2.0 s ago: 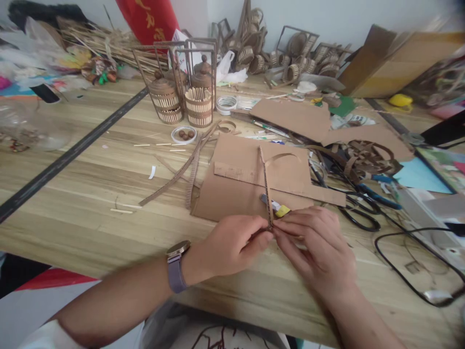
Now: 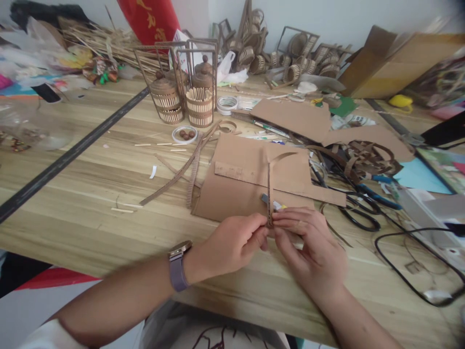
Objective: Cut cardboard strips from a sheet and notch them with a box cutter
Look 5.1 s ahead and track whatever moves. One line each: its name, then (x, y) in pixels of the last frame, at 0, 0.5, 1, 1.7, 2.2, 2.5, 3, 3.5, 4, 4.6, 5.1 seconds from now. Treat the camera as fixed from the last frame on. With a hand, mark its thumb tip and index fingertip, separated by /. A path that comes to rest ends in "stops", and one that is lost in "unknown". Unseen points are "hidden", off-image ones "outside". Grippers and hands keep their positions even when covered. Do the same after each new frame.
corrugated cardboard strip: (270, 208) (271, 208) (268, 208) (275, 211) (267, 213) (270, 215) (272, 215) (267, 212) (268, 215) (269, 215) (271, 221)
curled brown paper liner strip: (280, 158) (282, 157) (285, 155) (292, 163) (279, 166) (298, 219) (304, 221) (306, 202) (310, 208) (312, 212) (320, 265)
right hand: (275, 225)/(274, 229) (283, 223)/(281, 227) (272, 226)/(269, 227) (289, 225)/(285, 230) (272, 225)/(272, 228) (281, 226)/(278, 231) (285, 224)/(283, 227) (268, 226)/(271, 219) (273, 227)/(276, 219) (274, 225)/(279, 228) (275, 231)/(279, 247)

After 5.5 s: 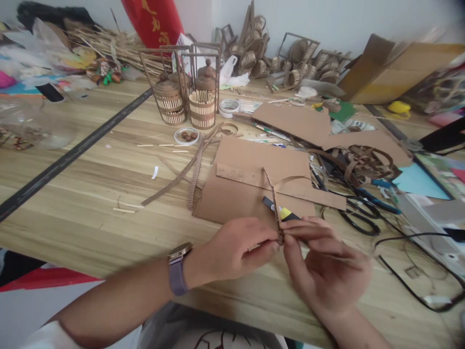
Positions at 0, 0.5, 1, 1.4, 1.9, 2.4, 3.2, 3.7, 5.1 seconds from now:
corrugated cardboard strip: (280, 229) (278, 228) (276, 226) (275, 224) (277, 226) (271, 224) (273, 224) (268, 221) (270, 225)
curled brown paper liner strip: (341, 258) (343, 257) (344, 258) (335, 228) (357, 245) (346, 264) (337, 216) (322, 219) (328, 237)
left hand: (278, 243)/(271, 254) (283, 242)/(276, 242) (274, 236)/(269, 252) (274, 231)/(266, 244) (276, 240)/(271, 251) (280, 235)/(269, 250) (273, 235)/(263, 252) (269, 225)/(264, 239) (271, 237)/(265, 244)
right hand: (281, 234)/(300, 253) (282, 233)/(295, 251) (281, 232)/(293, 248) (275, 231)/(285, 227) (283, 230)/(297, 233) (276, 235)/(280, 247) (290, 220)/(303, 220) (270, 229)/(272, 214) (276, 229)/(277, 224)

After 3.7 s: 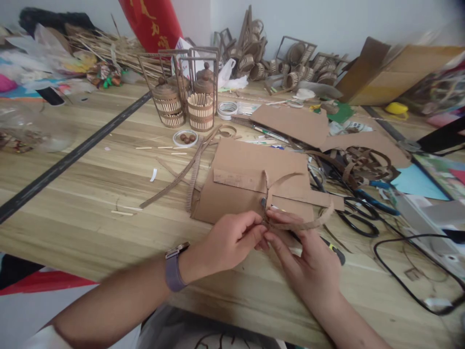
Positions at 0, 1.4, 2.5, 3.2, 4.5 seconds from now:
curled brown paper liner strip: (320, 221) (325, 240) (340, 295) (348, 258) (365, 259)
left hand: (267, 228)/(262, 242) (269, 239)/(264, 246) (273, 234)/(259, 246) (265, 235)/(256, 249) (271, 232)/(267, 248)
right hand: (268, 231)/(270, 216) (274, 232)/(274, 227) (271, 231)/(276, 245) (281, 234)/(295, 235) (275, 235)/(275, 230)

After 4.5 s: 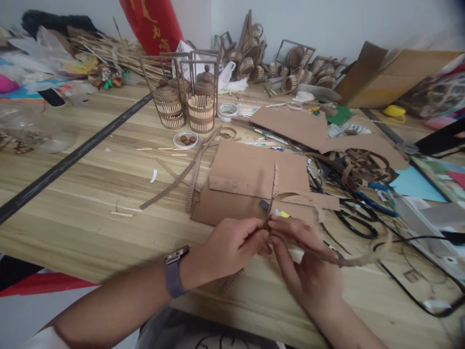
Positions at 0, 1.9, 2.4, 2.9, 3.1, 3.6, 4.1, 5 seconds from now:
corrugated cardboard strip: (265, 228) (264, 231) (264, 218) (265, 218) (264, 222) (263, 228) (262, 234) (255, 237)
curled brown paper liner strip: (363, 260) (351, 231) (319, 223) (318, 235) (318, 239) (326, 224) (341, 224) (308, 217)
left hand: (271, 233)/(266, 249) (272, 235)/(271, 249) (268, 238)/(260, 248) (266, 236)/(250, 248) (264, 238)/(251, 258) (269, 236)/(263, 252) (265, 237)/(261, 258) (266, 231)/(263, 250)
right hand: (274, 236)/(274, 231) (272, 236)/(274, 236) (269, 239)/(265, 234) unknown

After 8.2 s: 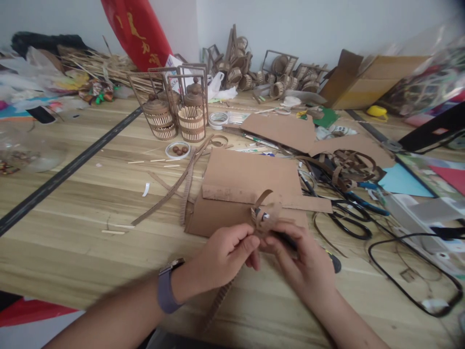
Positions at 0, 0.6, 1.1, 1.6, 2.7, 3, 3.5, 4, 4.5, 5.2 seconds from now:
corrugated cardboard strip: (234, 271) (220, 259) (230, 252) (230, 254) (227, 258) (227, 260) (228, 261) (233, 234) (219, 213) (150, 190)
curled brown paper liner strip: (267, 210) (240, 187) (266, 199) (271, 204) (267, 204) (268, 205) (271, 206) (347, 180) (354, 168) (353, 169)
black and yellow box cutter: (291, 242) (291, 231) (289, 255) (286, 258) (285, 255) (290, 268) (299, 282) (353, 262) (371, 197) (341, 245)
left hand: (261, 232)/(254, 255) (240, 206)/(246, 220) (251, 227)/(244, 244) (252, 232)/(244, 247) (257, 231)/(245, 250) (257, 233)/(242, 251) (257, 233)/(248, 248) (247, 216)/(249, 223) (224, 207)/(231, 207) (199, 196)/(202, 188)
right hand: (271, 233)/(269, 227) (273, 227)/(273, 217) (269, 244)/(260, 226) (270, 247)/(259, 236) (265, 242)/(250, 229) (271, 239)/(256, 234) (274, 235)/(259, 227) (325, 210)/(313, 200) (351, 182)/(355, 171) (323, 234)/(322, 230)

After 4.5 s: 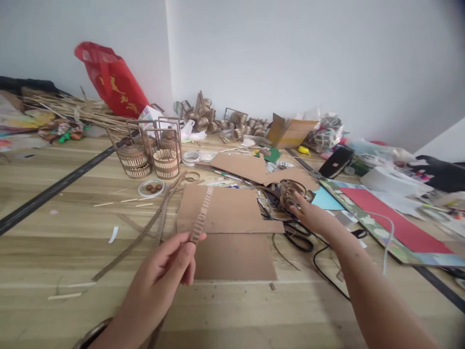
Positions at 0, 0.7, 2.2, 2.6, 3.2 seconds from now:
corrugated cardboard strip: (190, 247) (119, 234) stops
black and yellow box cutter: (305, 215) (293, 259) (302, 265) stops
black and white marker pen: hidden hidden (266, 190) (263, 207) (257, 244)
left hand: (193, 240)/(201, 239) (172, 233)/(175, 224) (182, 270)/(186, 244) (188, 270)/(189, 246) (196, 259)/(191, 249)
right hand: (291, 205)/(293, 195) (280, 252)/(281, 248) (265, 202)/(271, 203) unknown

